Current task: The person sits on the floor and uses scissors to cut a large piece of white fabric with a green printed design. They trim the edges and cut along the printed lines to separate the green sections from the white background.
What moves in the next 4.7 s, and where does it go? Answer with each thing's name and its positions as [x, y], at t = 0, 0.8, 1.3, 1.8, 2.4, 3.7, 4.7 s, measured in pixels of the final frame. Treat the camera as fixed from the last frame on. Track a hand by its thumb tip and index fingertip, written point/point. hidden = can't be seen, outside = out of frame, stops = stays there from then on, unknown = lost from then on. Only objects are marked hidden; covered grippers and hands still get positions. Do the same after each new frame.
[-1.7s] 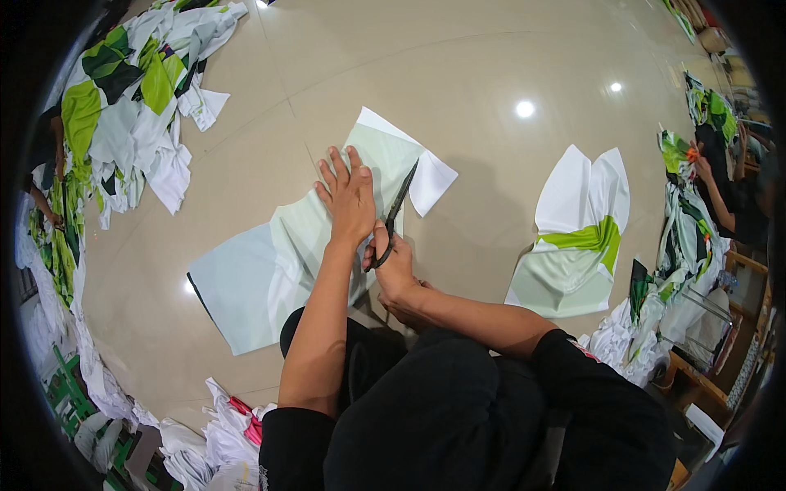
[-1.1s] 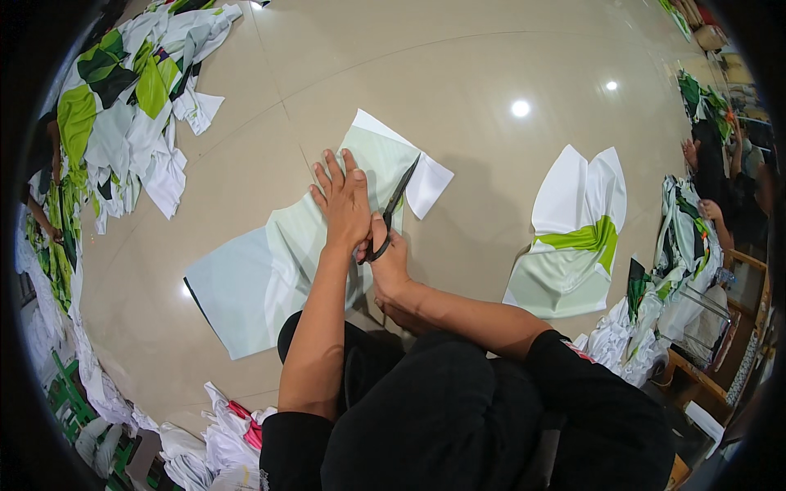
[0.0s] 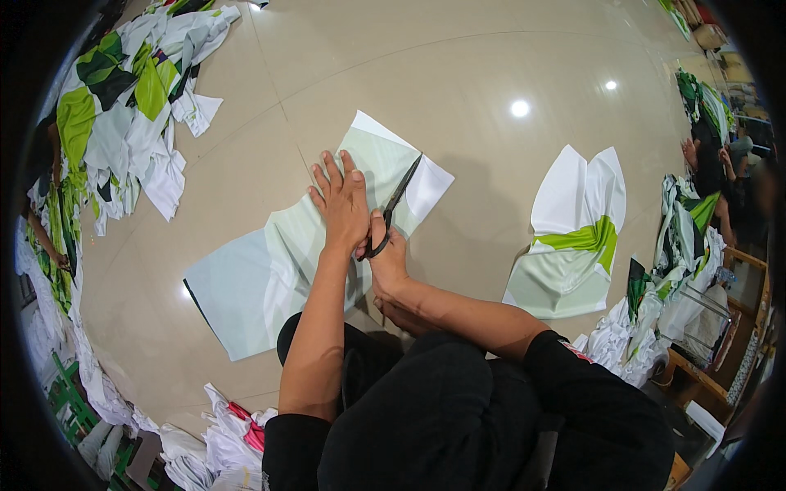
black scissors: [388, 210] [468, 188] [466, 146] [452, 255] [437, 246] [433, 240] [431, 233]
curved white fabric scrap: [429, 188] [437, 184] [463, 149] [467, 154] stops
right hand: [377, 210]/[364, 231] [451, 185]/[444, 197] [450, 174]/[461, 186] [453, 288]/[462, 294] [436, 266]/[451, 281] [430, 261]/[447, 275] [430, 254]/[442, 267]

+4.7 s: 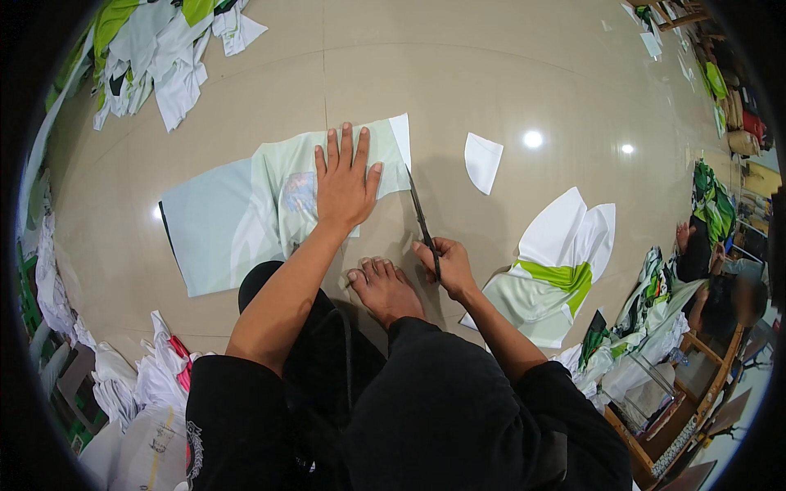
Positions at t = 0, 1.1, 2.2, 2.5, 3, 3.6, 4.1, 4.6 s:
black scissors: [422, 225] [422, 223] [418, 209] [417, 208] [414, 199] [412, 190] [410, 181] [408, 174]
right hand: [415, 244]/[423, 260] [415, 244]/[424, 261] [410, 227]/[421, 245] [409, 227]/[419, 246] [406, 216]/[414, 234] [404, 207]/[414, 226] [403, 199]/[414, 218] [402, 192]/[415, 210]

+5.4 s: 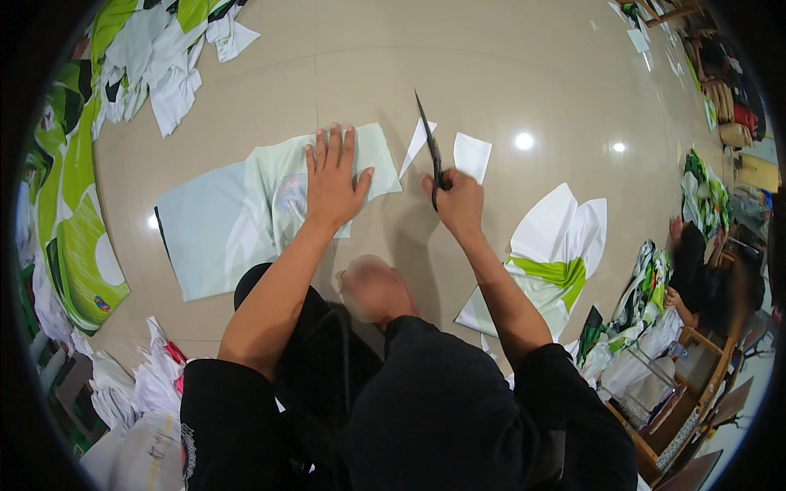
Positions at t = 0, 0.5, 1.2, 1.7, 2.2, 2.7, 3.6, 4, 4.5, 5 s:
black scissors: [432, 150] [396, 124] [504, 383] [506, 369] [499, 372] [512, 348] hidden hidden hidden hidden
pale green and blue fabric panel: [274, 209] [264, 213] [311, 200] [388, 215] [697, 191] [659, 179] stops
white fabric with lime green printed shapes: [547, 268] [547, 268] [547, 268] [547, 268] [547, 268] [505, 224] [404, 180] [411, 178] [432, 200] [600, 293]
left hand: [368, 169]/[349, 128] [317, 180]/[284, 150] [310, 158]/[319, 152] [434, 188]/[427, 186] [589, 199]/[590, 172] [432, 187]/[433, 182] [322, 173]/[319, 163] [315, 165]/[314, 159] [495, 300]/[494, 262] [356, 217]/[367, 201]
right hand: [420, 179]/[441, 190] [412, 160]/[423, 144] [487, 395]/[492, 395] [488, 381]/[494, 383] [478, 385]/[484, 385] [494, 365]/[498, 364] [463, 314]/[469, 307] [361, 269]/[352, 256] [448, 271]/[453, 242] [732, 338]/[747, 309]

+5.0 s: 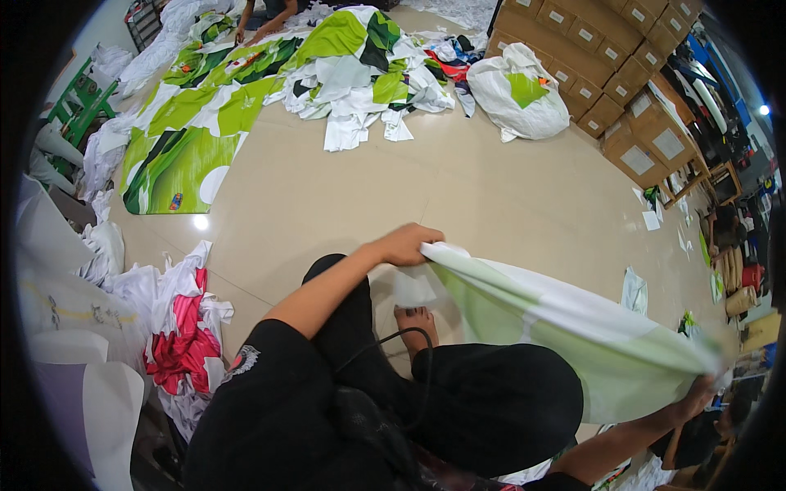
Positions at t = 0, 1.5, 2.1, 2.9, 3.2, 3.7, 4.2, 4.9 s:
black scissors: hidden hidden hidden hidden hidden hidden [501, 433] [516, 404]
white fabric with lime green printed shapes: [571, 331] [451, 225] [449, 237] [446, 241] [444, 240] [444, 243] [450, 242] [435, 240]
left hand: [428, 258]/[439, 251] [339, 226]/[348, 214] [330, 248]/[335, 237] [308, 264]/[313, 260] [330, 253]/[332, 231] [312, 260]/[316, 237] [433, 282]/[435, 271] [419, 300]/[426, 293]
right hand: [685, 336]/[692, 316] [534, 316]/[538, 309] [500, 323]/[516, 309] [498, 331]/[512, 317] [501, 331]/[518, 317] [411, 346]/[415, 336] [469, 456]/[483, 455] [489, 424]/[486, 421]

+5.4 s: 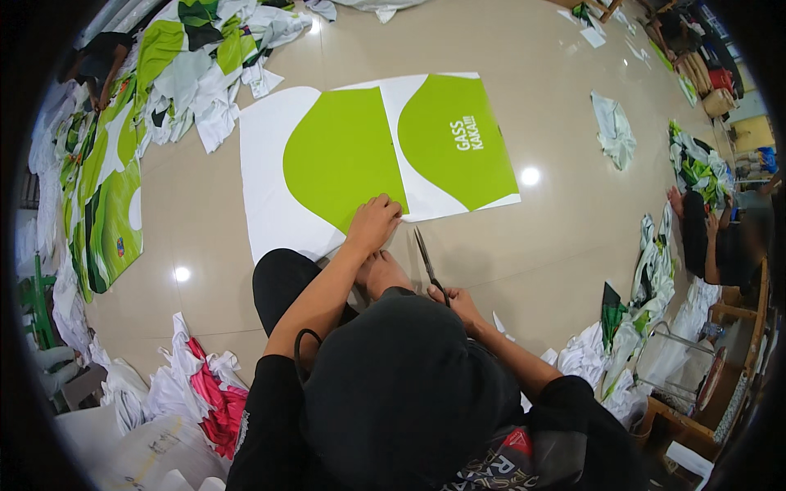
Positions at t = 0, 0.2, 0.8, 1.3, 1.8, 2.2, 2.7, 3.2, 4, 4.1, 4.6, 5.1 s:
black scissors: [430, 269] [423, 260] [421, 257] [422, 256] [422, 255] [421, 254] [422, 253] [422, 249] [418, 242] [418, 242] [417, 228] [414, 227]
right hand: [429, 287]/[435, 306] [420, 276]/[425, 295] [415, 269]/[426, 288] [415, 269]/[426, 288] [415, 268]/[426, 287] [416, 268]/[428, 287] [417, 271]/[427, 287] [417, 265]/[425, 279] [413, 255]/[422, 270] [413, 255]/[422, 271] [411, 241]/[421, 258] [407, 239]/[417, 257]

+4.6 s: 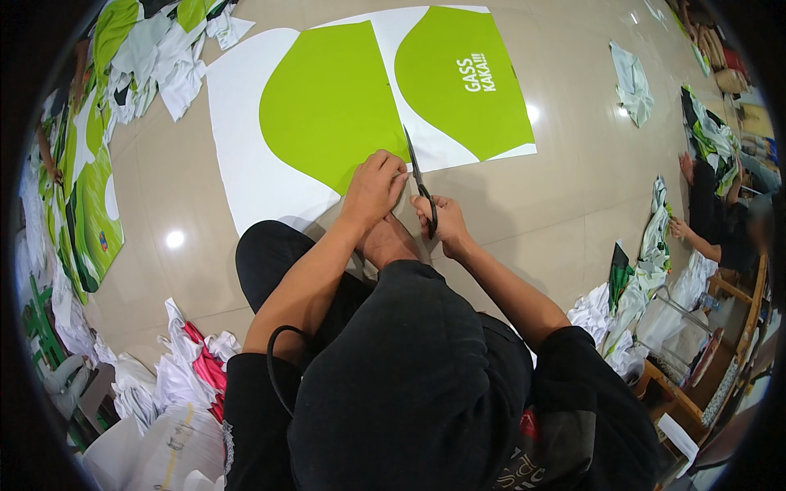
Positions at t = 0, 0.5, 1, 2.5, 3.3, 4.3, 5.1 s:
black scissors: [419, 180] [416, 179] [409, 173] [411, 162] [410, 162] [407, 148] [405, 133]
white fabric with lime green printed shapes: [370, 103] [368, 103] [382, 90] [368, 99] stops
right hand: [413, 196]/[425, 214] [408, 193]/[420, 213] [400, 188]/[411, 207] [403, 176]/[415, 196] [403, 177]/[415, 196] [403, 166]/[412, 182] [400, 151]/[408, 165]

